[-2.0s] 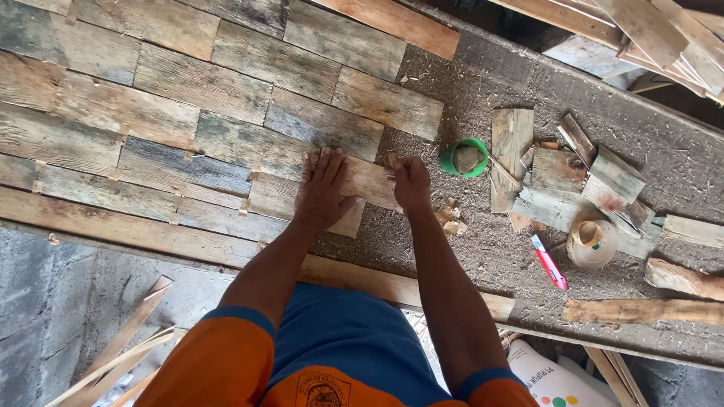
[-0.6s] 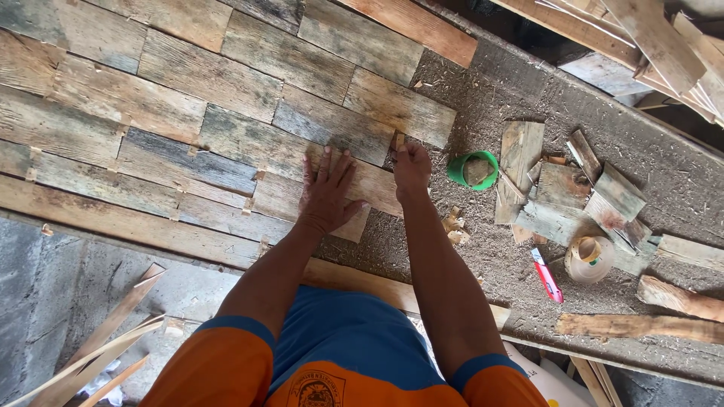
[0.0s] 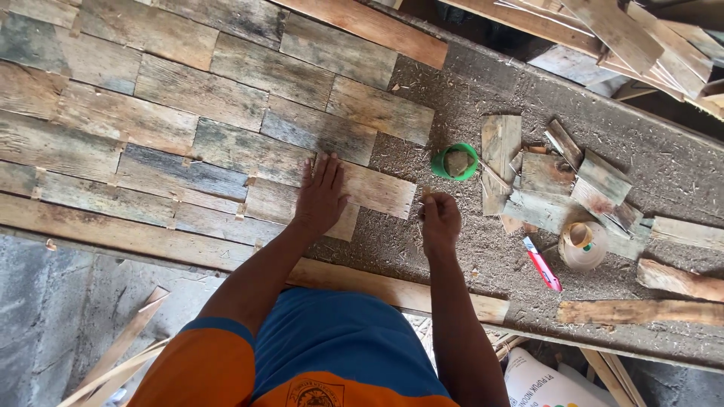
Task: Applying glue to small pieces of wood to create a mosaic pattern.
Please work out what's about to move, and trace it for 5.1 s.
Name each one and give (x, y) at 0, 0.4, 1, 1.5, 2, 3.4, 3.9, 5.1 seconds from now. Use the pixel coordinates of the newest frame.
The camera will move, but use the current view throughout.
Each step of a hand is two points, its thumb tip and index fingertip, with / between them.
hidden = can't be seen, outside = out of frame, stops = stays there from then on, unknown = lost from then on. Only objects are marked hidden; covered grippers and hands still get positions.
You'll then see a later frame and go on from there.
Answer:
small brown paper tape strip: (427, 197) (442, 208) (450, 199) (451, 170) (448, 169) (444, 163) (441, 165) (302, 164)
left hand: (351, 195)/(339, 162) (372, 198)/(361, 172) (460, 202)/(457, 198) (466, 172)/(458, 172) (453, 163)/(432, 156) (447, 164)/(435, 156) (444, 167)/(429, 160) (286, 179)/(287, 174)
right hand: (428, 198)/(428, 198) (450, 216)/(450, 213) (465, 208)/(466, 203) (467, 173)/(480, 174) (468, 175)/(482, 173) (454, 160)/(474, 157) (456, 161)/(473, 159) (301, 162)/(306, 159)

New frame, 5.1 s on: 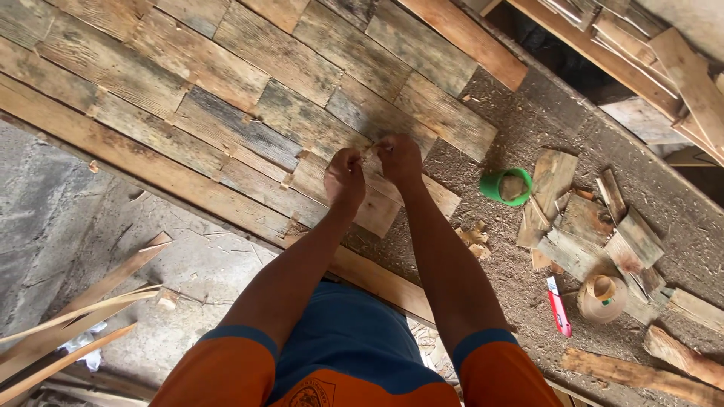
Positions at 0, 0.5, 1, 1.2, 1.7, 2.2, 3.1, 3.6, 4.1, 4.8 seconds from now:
small brown paper tape strip: hidden hidden hidden hidden hidden hidden hidden (471, 239) (471, 239) (483, 217)
left hand: (355, 161)/(358, 156) (354, 177)/(358, 164) (358, 180)/(367, 155) (359, 181)/(366, 153) (363, 182)/(365, 153) (364, 180)/(359, 152) (370, 177)/(366, 146) (375, 184)/(376, 154) (376, 188)/(376, 158) (505, 231)/(501, 229)
right hand: (375, 148)/(379, 147) (372, 138)/(376, 140) (375, 139)/(378, 137) (372, 137)/(382, 132) (372, 132)/(384, 132) (370, 139)/(382, 128) (393, 171)/(396, 161) (485, 255)/(486, 236) (489, 246)/(496, 239) (506, 237)/(510, 229)

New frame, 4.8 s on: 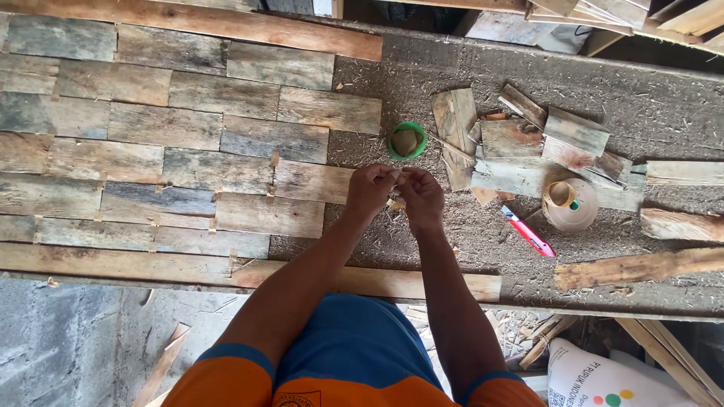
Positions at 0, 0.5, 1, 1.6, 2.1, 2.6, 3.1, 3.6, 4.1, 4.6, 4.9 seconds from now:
small brown paper tape strip: (395, 174) (399, 153) (393, 148) (399, 151) (399, 148) (396, 148) (387, 149) (388, 148) (380, 154) (301, 189) (229, 202)
left hand: (397, 174)/(398, 175) (399, 151)/(397, 152) (398, 144)/(376, 139) (393, 138)/(374, 140) (394, 143)/(384, 133) (391, 148)/(387, 137) (386, 147)/(374, 140) (382, 150)/(371, 145) (378, 155)/(365, 150) (292, 192)/(281, 185) (217, 209)/(209, 203)
right hand: (399, 179)/(403, 170) (409, 153)/(414, 149) (404, 144)/(417, 140) (414, 151)/(428, 147) (413, 147)/(424, 135) (411, 140)/(418, 127) (395, 138)/(420, 123) (407, 132)/(417, 127) (388, 150)/(394, 141) (304, 185)/(306, 187) (220, 194)/(227, 193)

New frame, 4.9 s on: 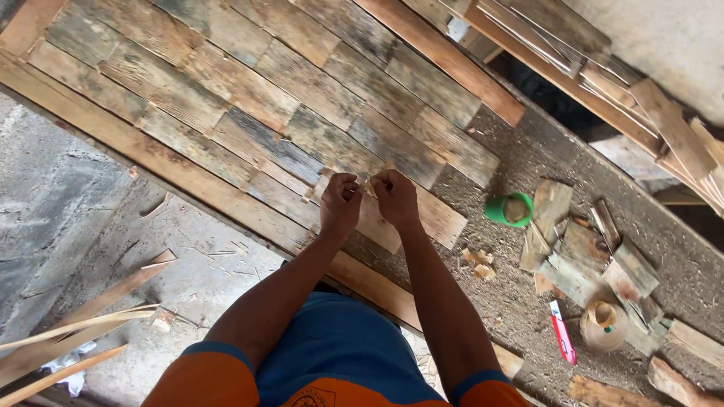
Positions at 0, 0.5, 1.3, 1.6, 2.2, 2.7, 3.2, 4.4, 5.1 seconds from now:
small brown paper tape strip: (366, 187) (339, 145) (348, 142) (349, 139) (345, 138) (342, 135) (337, 123) stops
small brown paper tape strip: hidden hidden hidden hidden hidden hidden hidden (487, 258) (500, 265)
left hand: (362, 189)/(355, 180) (314, 149)/(316, 143) (323, 160)/(329, 138) (324, 162)/(329, 137) (319, 160)/(326, 135) (315, 148)/(319, 125) (322, 146)/(328, 122) (442, 239)/(449, 217) (488, 271)/(490, 255)
right hand: (375, 179)/(378, 180) (333, 129)/(337, 129) (337, 120)/(342, 120) (343, 116)/(346, 114) (337, 115)/(343, 115) (327, 131)/(338, 107) (377, 208)/(378, 200) (485, 260)/(494, 256) (509, 268)/(509, 264)

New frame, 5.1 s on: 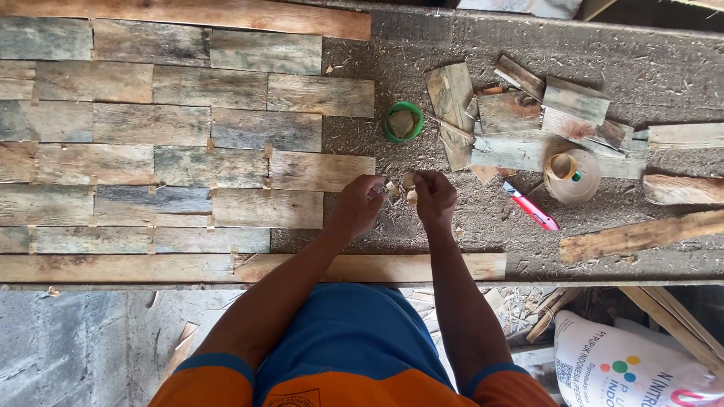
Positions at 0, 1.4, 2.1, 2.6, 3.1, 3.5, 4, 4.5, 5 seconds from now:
small brown paper tape strip: (408, 180) (413, 156) (409, 130) (400, 121) (397, 122) (400, 125) (408, 123) (405, 121) (399, 120)
left hand: (387, 193)/(383, 177) (410, 155)/(409, 153) (397, 122)/(400, 126) (396, 119)/(394, 114) (390, 120)/(389, 113) (399, 118)/(380, 117) (395, 114)/(380, 115) (398, 119)/(388, 104) (394, 120)/(381, 109)
right hand: (417, 177)/(417, 174) (419, 161)/(423, 152) (420, 128)/(416, 129) (417, 125)/(417, 118) (407, 124)/(414, 117) (405, 126)/(417, 119) (415, 127)/(429, 120) (415, 121)/(426, 109) (421, 133)/(430, 110)

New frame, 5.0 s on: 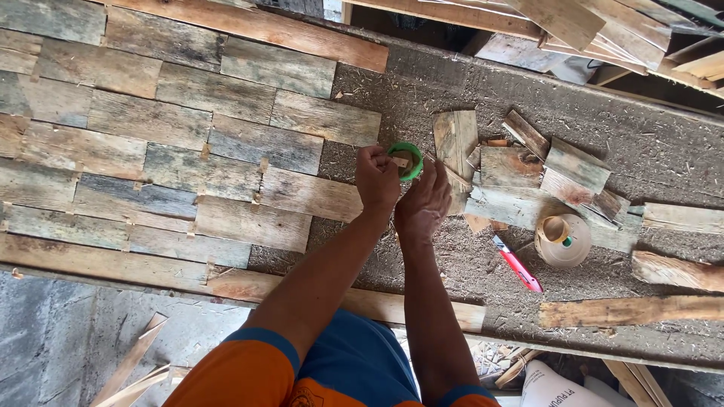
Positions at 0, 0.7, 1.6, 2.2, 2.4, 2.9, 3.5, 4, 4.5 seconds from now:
small brown paper tape strip: (398, 162) (387, 162) (256, 178) (224, 132) (223, 129) (225, 129) (232, 131) (225, 131) (214, 131)
left hand: (394, 161)/(382, 148) (381, 163)/(366, 154) (263, 187)/(254, 178) (228, 173)/(230, 154) (231, 173)/(231, 152) (239, 165)/(237, 140) (242, 168)/(239, 141) (238, 174)/(236, 143) (221, 167)/(217, 135)
right hand: (418, 180)/(430, 159) (410, 180)/(413, 161) (266, 166)/(272, 163) (239, 126)/(244, 125) (236, 123)/(240, 122) (235, 124)/(238, 122) (239, 122)/(250, 119) (234, 121)/(242, 117) (222, 136)/(223, 113)

